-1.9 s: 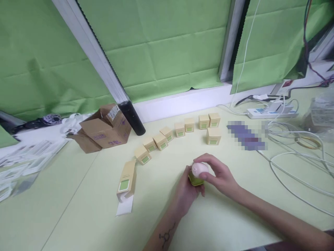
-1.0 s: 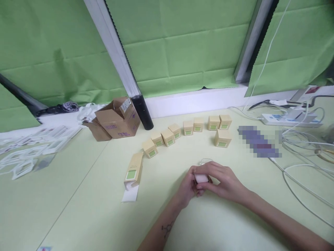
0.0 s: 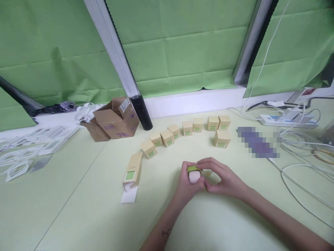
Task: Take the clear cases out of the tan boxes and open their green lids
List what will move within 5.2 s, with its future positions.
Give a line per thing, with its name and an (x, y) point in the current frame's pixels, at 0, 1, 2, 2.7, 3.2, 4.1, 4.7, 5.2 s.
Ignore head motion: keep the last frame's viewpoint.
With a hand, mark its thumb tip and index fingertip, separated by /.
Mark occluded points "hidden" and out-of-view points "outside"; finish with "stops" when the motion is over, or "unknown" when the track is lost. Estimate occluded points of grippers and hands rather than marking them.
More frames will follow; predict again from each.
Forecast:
tan box with green label: (133, 171) (133, 171) hidden (202, 175) (191, 163) (191, 163) (191, 162) (200, 166)
clear case with green lid: (194, 174) (197, 175) (209, 166) (211, 148) hidden hidden hidden hidden
left hand: (204, 180)/(196, 168) (191, 164)/(198, 169) unknown
right hand: (207, 179)/(197, 170) (199, 183)/(194, 169) (210, 170)/(198, 162) (209, 151)/(204, 143) (206, 165)/(196, 156) (199, 180)/(189, 180) (197, 178)/(197, 157) (202, 160)/(198, 153)

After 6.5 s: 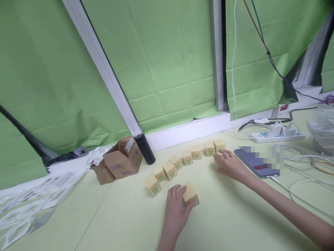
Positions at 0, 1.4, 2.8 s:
tan box with green label: (190, 195) (189, 183) (187, 181)
tan box with green label: (153, 185) (154, 189) (178, 182)
tan box with green label: (160, 174) (162, 180) (173, 171)
tan box with green label: (170, 170) (170, 170) (183, 168)
tan box with green label: (175, 162) (175, 162) (194, 166)
tan box with green label: (187, 158) (187, 158) (204, 164)
tan box with green label: (196, 153) (196, 153) (212, 179)
tan box with green label: (210, 149) (210, 152) (223, 175)
tan box with green label: (220, 146) (219, 150) (214, 161)
tan box with green label: (221, 163) (202, 179) (199, 179)
left hand: (192, 202)/(188, 190) (174, 165)/(168, 155) (189, 189)/(178, 165)
right hand: (217, 169)/(212, 160) (201, 152)/(198, 143) (201, 168)/(195, 156)

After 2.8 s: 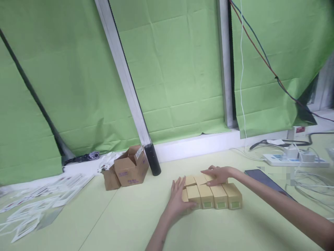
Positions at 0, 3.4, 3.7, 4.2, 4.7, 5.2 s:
tan box with green label: (194, 197) (193, 182) stops
tan box with green label: (184, 197) (195, 209) (218, 232) (222, 228) (215, 226) (217, 222)
tan box with green label: (179, 184) (182, 175) stops
tan box with green label: (190, 182) (191, 171) stops
tan box with green label: (201, 180) (200, 169) stops
tan box with green label: (211, 179) (209, 167) stops
tan box with green label: (220, 197) (214, 179) stops
tan box with green label: (233, 196) (224, 178) stops
tan box with green label: (222, 179) (218, 166) stops
tan box with green label: (206, 197) (203, 181) stops
clear case with green lid: hidden hidden hidden hidden (211, 223) (218, 217)
left hand: (195, 206)/(184, 178) (200, 221)/(190, 195) (215, 240)/(219, 214) (213, 242)/(219, 221) (211, 235)/(212, 212) (222, 240)/(217, 213)
right hand: (209, 184)/(203, 171) (252, 233)/(237, 214) (221, 238)/(213, 217) (232, 241)/(223, 227) (228, 229)/(220, 228) (218, 222)/(221, 229)

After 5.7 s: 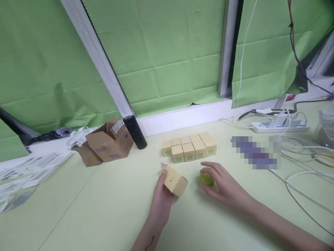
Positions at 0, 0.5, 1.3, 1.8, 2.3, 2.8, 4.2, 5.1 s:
tan box with green label: (178, 154) (178, 154) (176, 154) (174, 176) (187, 196) (185, 193) (166, 173) (150, 176)
tan box with green label: (175, 181) (179, 179) (132, 171) (119, 182) stops
left hand: (167, 171)/(171, 168) (175, 175)/(177, 168) (132, 170)/(134, 168) (172, 188)/(165, 160) (182, 205)/(186, 177) (171, 202)/(185, 182) (161, 171)/(167, 166) (148, 176)/(150, 171)
right hand: (205, 186)/(201, 179) (195, 192)/(194, 177) (176, 161)/(168, 149) (178, 187)/(174, 165) (189, 201)/(187, 186) (187, 202)/(185, 192) (174, 180)/(166, 176) (156, 178)/(155, 178)

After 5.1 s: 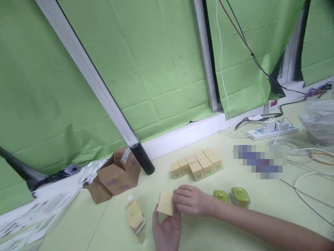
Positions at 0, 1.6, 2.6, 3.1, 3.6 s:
tan box with green label: (166, 204) (175, 207) (119, 243) stops
tan box with green label: (197, 172) (197, 172) (196, 194) (198, 207) (196, 212)
right hand: (174, 205)/(173, 205) (187, 214)/(191, 221) (204, 207)/(197, 188) (207, 208)/(206, 203) (212, 201)/(210, 203)

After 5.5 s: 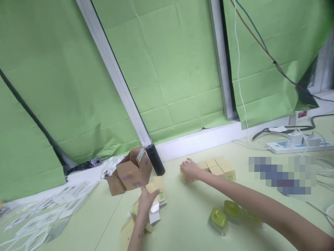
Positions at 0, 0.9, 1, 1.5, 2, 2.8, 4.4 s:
tan box with green label: (186, 174) (190, 195) (192, 195) (186, 197) (184, 198) hidden hidden
tan box with green label: (195, 170) (195, 170) (195, 170) (195, 170) (195, 170) (196, 172) (169, 193)
tan box with green label: (156, 193) (128, 205) stops
clear case with green lid: hidden hidden hidden (193, 191) (199, 194) (208, 201) hidden
left hand: (159, 188)/(149, 183) (186, 202)/(193, 197) (186, 202)/(194, 200) (180, 205)/(181, 187) (180, 192)/(180, 189) unknown
right hand: (180, 174)/(178, 168) (199, 191)/(194, 194) (201, 195)/(195, 195) (200, 186)/(201, 189) (199, 193)/(188, 188) (188, 171)/(186, 165) (202, 210)/(195, 204)

